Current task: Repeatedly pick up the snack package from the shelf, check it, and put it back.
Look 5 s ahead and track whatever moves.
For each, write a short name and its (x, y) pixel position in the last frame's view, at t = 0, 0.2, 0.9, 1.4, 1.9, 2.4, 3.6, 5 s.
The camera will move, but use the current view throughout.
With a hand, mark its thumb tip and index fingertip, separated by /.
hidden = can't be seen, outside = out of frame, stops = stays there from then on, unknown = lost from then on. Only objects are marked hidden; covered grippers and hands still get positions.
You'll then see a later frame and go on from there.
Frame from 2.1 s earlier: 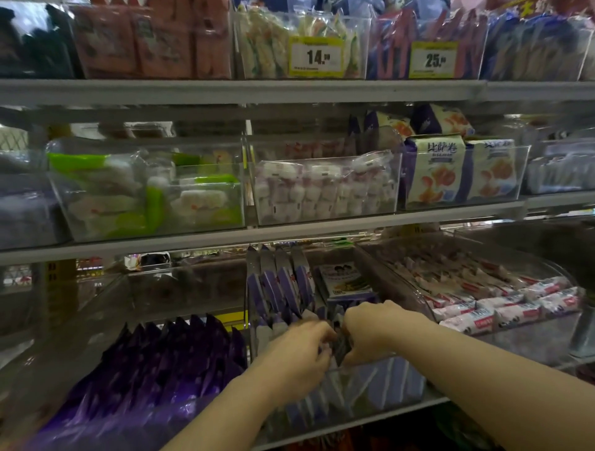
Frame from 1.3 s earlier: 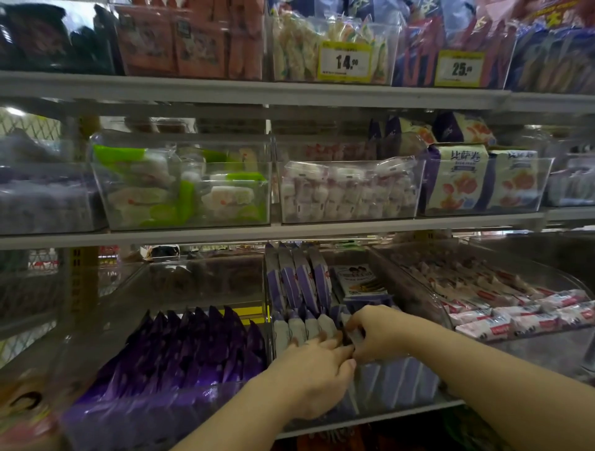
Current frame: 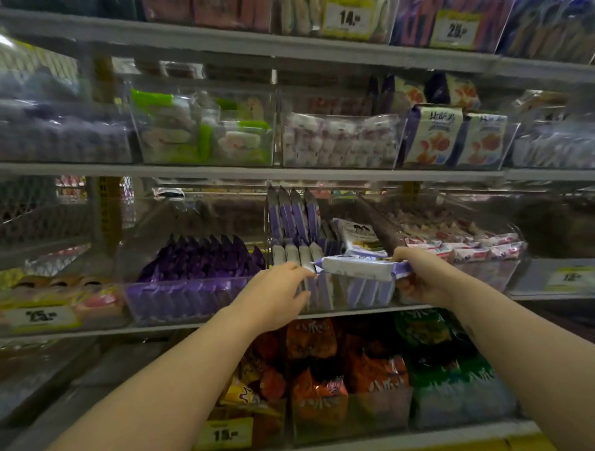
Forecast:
white and purple seaweed roll packet: (363, 268) (358, 271) (319, 266) (283, 229) (282, 230) (282, 230) outside outside
white and purple seaweed roll packet: (359, 238) (359, 238) (349, 241) (335, 234) (333, 215) (340, 221) (335, 248) (335, 248)
left hand: (311, 287)/(319, 269) (321, 270)/(312, 290) (322, 266)/(318, 268) (285, 230)/(285, 226) (281, 230)/(282, 225) (281, 229)/(282, 225) (301, 428)/(308, 421) (273, 417)/(293, 426)
right hand: (388, 265)/(393, 266) (380, 269)/(380, 272) (347, 263)/(350, 239) (332, 262)/(335, 235) (346, 226)/(344, 226) (344, 239)/(342, 222) (324, 430)/(313, 431) outside

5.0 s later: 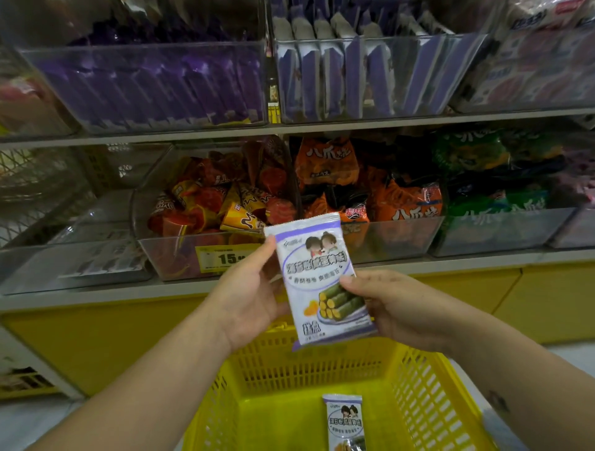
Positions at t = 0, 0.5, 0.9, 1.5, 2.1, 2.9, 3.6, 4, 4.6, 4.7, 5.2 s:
white and purple seaweed roll packet: (321, 280) (334, 271) (328, 255) (337, 271) (310, 265) (304, 252) (326, 254) (317, 259) (319, 247) (324, 241) outside
left hand: (282, 236)/(306, 246) (310, 280)/(326, 268) (335, 282)/(324, 239) (330, 291)/(336, 251) (285, 256)/(296, 232) (280, 241)/(276, 226) (337, 286)/(323, 249) (324, 285)/(310, 249) (305, 252)/(310, 237) (318, 261)/(308, 215) outside
right hand: (338, 281)/(320, 298) (348, 270)/(325, 275) (342, 257)/(324, 251) (327, 293)/(345, 235) (312, 302)/(325, 221) (340, 286)/(326, 236) (339, 267)/(337, 220) (326, 282)/(319, 234) (334, 269)/(328, 224) (346, 258)/(347, 205) (395, 90)/outside

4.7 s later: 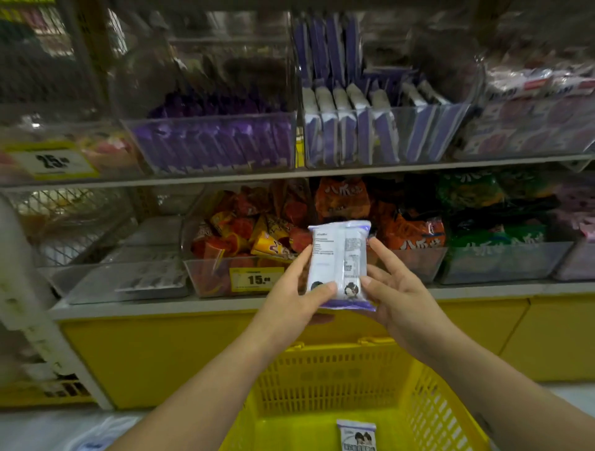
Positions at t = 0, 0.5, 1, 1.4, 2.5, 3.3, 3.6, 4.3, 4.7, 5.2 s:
white and purple seaweed roll packet: (339, 265) (406, 104) (427, 20) (367, 58) (380, 88) (387, 128) stops
white and purple seaweed roll packet: (384, 126) (384, 126) (384, 126) (384, 126) (384, 126) (399, 113) (428, 97) (352, 227) (348, 304) (340, 316)
left hand: (334, 282)/(326, 244) (434, 99)/(407, 58) (430, 26)/outside (347, 40)/(361, 27) (381, 64)/(378, 66) (381, 107)/(374, 118) (381, 100)/(368, 120) (349, 233)/(353, 225) (351, 291)/(348, 280) (329, 283)/(338, 279)
right hand: (358, 279)/(359, 237) (390, 161)/(400, 70) (409, 58)/outside (383, 77)/(376, 55) (392, 103)/(384, 108) (420, 54)/(418, 62) (460, 7)/(452, 24) (371, 232)/(369, 220) (358, 271)/(348, 267) (358, 274)/(343, 273)

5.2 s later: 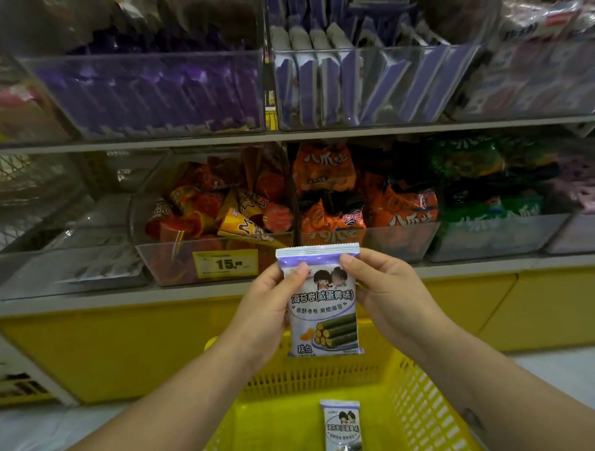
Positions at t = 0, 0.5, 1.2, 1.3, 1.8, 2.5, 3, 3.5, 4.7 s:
white and purple seaweed roll packet: (322, 301) (332, 316) (323, 283) (323, 283) (321, 261) (323, 290) (320, 270) (309, 234) (318, 238)
left hand: (308, 269)/(319, 262) (295, 254)/(324, 254) (300, 281)/(320, 276) (300, 282)/(321, 276) (337, 262)/(300, 220) (327, 267)/(324, 243) (304, 268)/(316, 242) (278, 243)/(283, 226) (286, 250)/(301, 237)
right hand: (342, 258)/(324, 256) (353, 246)/(326, 250) (340, 285)/(312, 285) (341, 284)/(313, 283) (341, 247)/(306, 236) (301, 315)/(323, 252) (312, 287)/(329, 209) (362, 251)/(362, 248) (382, 223)/(314, 245)

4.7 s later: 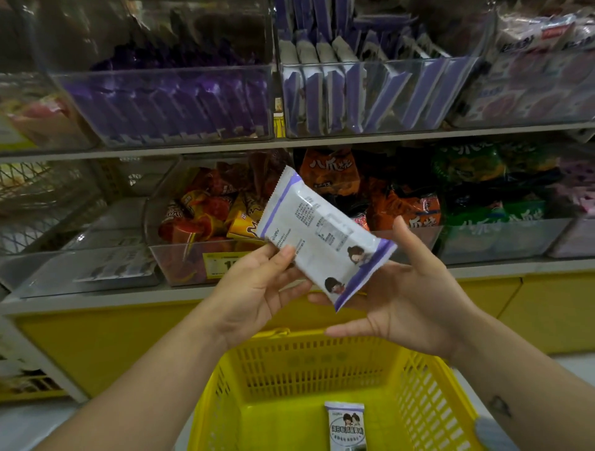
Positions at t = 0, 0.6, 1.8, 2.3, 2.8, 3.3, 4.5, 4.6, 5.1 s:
white and purple seaweed roll packet: (324, 238) (321, 245) (322, 238) (416, 68) outside (402, 35) (391, 86) stops
white and purple seaweed roll packet: (419, 84) (419, 84) (419, 84) (419, 84) (419, 84) (419, 84) (419, 84) (421, 73) (420, 35)
left hand: (293, 251)/(307, 239) (352, 294)/(323, 232) (316, 266)/(299, 218) (474, 62)/outside (412, 49)/(417, 52) (382, 54)/(378, 72) (385, 53)/(398, 60) (384, 55)/(390, 69) (382, 56)/(376, 77)
right hand: (384, 225)/(319, 246) (338, 267)/(316, 249) (345, 261)/(313, 246) (411, 109)/(418, 26) outside (410, 9)/outside (407, 58)/(408, 71) (408, 58)/(411, 74) (412, 14)/(417, 8)

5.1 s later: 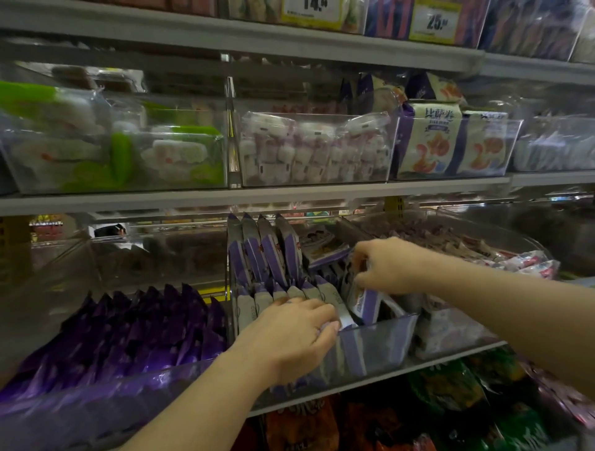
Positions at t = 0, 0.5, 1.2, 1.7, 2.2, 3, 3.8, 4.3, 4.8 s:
white and purple seaweed roll packet: (364, 296) (425, 267) outside outside outside outside outside outside outside
left hand: (336, 320)/(334, 328) (340, 331)/(341, 319) outside outside outside outside outside outside outside
right hand: (353, 277)/(355, 268) (424, 226)/(431, 234) outside outside outside outside outside outside outside

